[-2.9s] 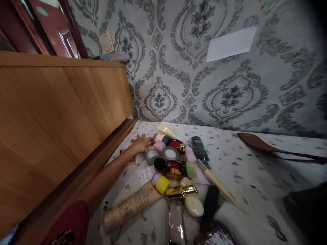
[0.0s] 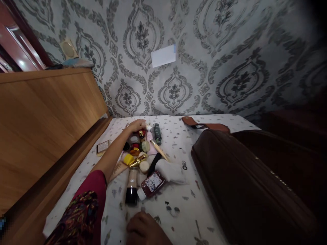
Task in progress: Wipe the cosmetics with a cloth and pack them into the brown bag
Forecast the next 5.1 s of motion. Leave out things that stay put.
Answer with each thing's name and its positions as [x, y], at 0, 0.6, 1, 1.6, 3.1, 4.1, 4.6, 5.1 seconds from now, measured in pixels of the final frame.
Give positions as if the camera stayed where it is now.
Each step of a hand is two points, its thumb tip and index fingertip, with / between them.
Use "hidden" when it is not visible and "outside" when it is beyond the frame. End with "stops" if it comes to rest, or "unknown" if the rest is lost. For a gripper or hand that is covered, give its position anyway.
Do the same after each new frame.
white cloth: [171, 171] [171, 171] [162, 167] [169, 171] [171, 172] [169, 172] [169, 177] [168, 175]
large beige tube: [118, 170] [118, 170] [116, 165] [115, 158] hidden [112, 163] stops
shiny gold tube: [137, 161] [137, 161] [136, 160] [136, 162] [132, 157] [135, 161] stops
foundation bottle with black cap: [132, 186] [132, 186] [132, 186] [132, 186] [133, 162] [131, 162] stops
dark green bottle: [157, 133] [157, 133] [157, 133] [157, 133] [157, 133] [157, 133] [150, 130] [148, 129]
slim black tube: [154, 164] [154, 164] [154, 164] [154, 164] [154, 164] [176, 143] [147, 134] [125, 127]
cream-handled makeup brush: [159, 150] [159, 150] [159, 150] [159, 150] [159, 150] [185, 135] hidden hidden
small jar with yellow lid: [127, 159] [127, 157] [127, 158] [123, 145] stops
frosted jar with black cap: [120, 144] [120, 144] [120, 144] [115, 133] stops
cream oval case: [144, 166] [144, 166] [144, 166] [144, 166] [141, 155] stops
right hand: outside/[122, 244] [143, 218]/[135, 216] [171, 180]/[157, 170] [172, 173]/[169, 162] [175, 172]/[173, 160] [174, 173]/[170, 162] stops

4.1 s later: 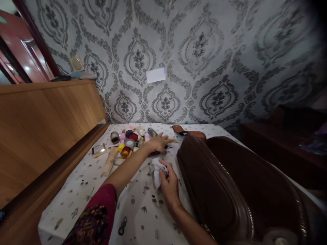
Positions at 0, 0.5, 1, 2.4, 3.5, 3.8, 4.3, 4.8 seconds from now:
white cloth: [158, 170] [158, 174] [156, 173] [138, 168] [130, 174] [130, 174] [138, 182] [140, 174]
red jar with gold lid: hidden hidden hidden [136, 182] [137, 189] [137, 189] [150, 178] [156, 177]
large beige tube: [110, 162] [110, 162] [110, 162] [110, 162] [103, 157] [104, 157] [102, 166] [102, 166]
shiny gold tube: [129, 162] [131, 164] [131, 164] [131, 164] [131, 164] [131, 164] [125, 164] [119, 164]
dark green bottle: [152, 133] [144, 135] stops
slim black tube: [165, 146] [141, 137] [123, 130] stops
left hand: [165, 151]/[172, 142] [143, 130]/[141, 128] [121, 129]/[118, 128] [133, 166]/[145, 173] [103, 165]/[106, 157] [108, 164]/[110, 158] [134, 178]/[136, 166] [125, 175]/[134, 167]
right hand: [161, 170]/[159, 161] [161, 170]/[158, 162] [159, 171]/[157, 162] [148, 175]/[144, 162] [134, 191]/[137, 171] [134, 190]/[138, 174] [146, 175]/[156, 168] [152, 170]/[162, 160]

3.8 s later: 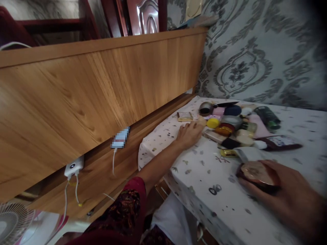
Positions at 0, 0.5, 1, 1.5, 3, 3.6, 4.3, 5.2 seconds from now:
white cloth: [249, 154] [288, 171] [275, 164] [248, 151] [241, 163] [238, 174] [268, 170] [235, 169]
red jar with gold lid: [259, 176] outside outside [293, 178] [261, 174] [264, 176] [263, 179] [258, 175]
large beige tube: [198, 123] [203, 129] [203, 129] [205, 121] [190, 123] stops
shiny gold tube: [228, 153] [219, 146] [211, 140] [204, 135] stops
left hand: [200, 132]/[201, 127] [258, 161]/[266, 150] [226, 152]/[246, 150] [203, 136]/[212, 133] [252, 170]/[249, 165] [238, 176]/[240, 177] [279, 172]/[270, 169] [259, 179]/[237, 181]
right hand: [239, 174]/[251, 162] [314, 171]/outside outside [272, 174]/[301, 163] [248, 183]/[259, 162] [251, 183]/[259, 158] [247, 183]/[265, 161] [245, 182]/[256, 160]

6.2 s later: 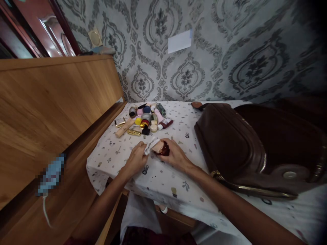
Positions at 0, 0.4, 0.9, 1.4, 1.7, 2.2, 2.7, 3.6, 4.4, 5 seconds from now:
white cloth: [151, 144] [141, 143] [144, 139] [147, 147] [146, 151] [148, 157] [150, 157] [152, 147] [153, 148] [157, 148]
left hand: [147, 152]/[148, 155] [146, 144]/[143, 146] [145, 133]/[145, 136] [146, 140]/[148, 140] [147, 155]/[149, 143] [145, 152]/[147, 147] [147, 164]/[155, 159] [151, 146]/[156, 144] [153, 147]/[159, 144] [156, 150]/[163, 145]
right hand: [158, 153]/[158, 142] [158, 151]/[159, 140] [161, 144]/[161, 139] [161, 146]/[160, 142] [161, 147]/[160, 142] [161, 149]/[159, 142] [161, 148]/[160, 141] [162, 148]/[159, 140] [163, 145]/[160, 139] [162, 142]/[160, 140]

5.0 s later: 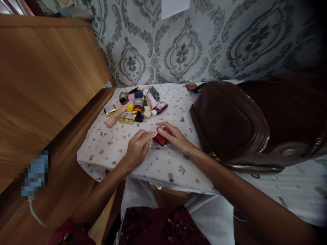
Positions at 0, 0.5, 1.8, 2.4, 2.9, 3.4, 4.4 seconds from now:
right hand: [158, 130]/[154, 127] [159, 130]/[154, 128] [158, 130]/[155, 125] [158, 132]/[155, 126] [159, 128]/[157, 129] [159, 132]/[157, 121] [159, 132]/[157, 124]

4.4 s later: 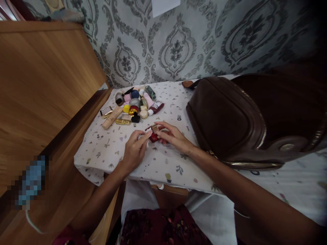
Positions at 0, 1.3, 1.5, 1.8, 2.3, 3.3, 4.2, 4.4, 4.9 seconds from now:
white cloth: [148, 133] [152, 136] [152, 135] [149, 133] [155, 139] [153, 145] [144, 140] [143, 142] [140, 139]
red jar with gold lid: [155, 133] [156, 136] [156, 135] [155, 135] [161, 140] [158, 141] [151, 142] [151, 140] [148, 142]
left hand: [146, 140]/[153, 130] [147, 144]/[156, 133] [147, 143]/[157, 133] [146, 141]/[154, 132] [152, 144]/[160, 140] [147, 151]/[157, 147] [140, 147]/[148, 141] [139, 149]/[148, 144] [137, 146]/[144, 139]
right hand: [155, 132]/[153, 124] [154, 128]/[155, 132] [155, 128]/[156, 132] [155, 131]/[153, 124] [156, 128]/[158, 137] [144, 124]/[154, 140] [139, 131]/[150, 138] [138, 127]/[146, 136] [141, 132]/[144, 138]

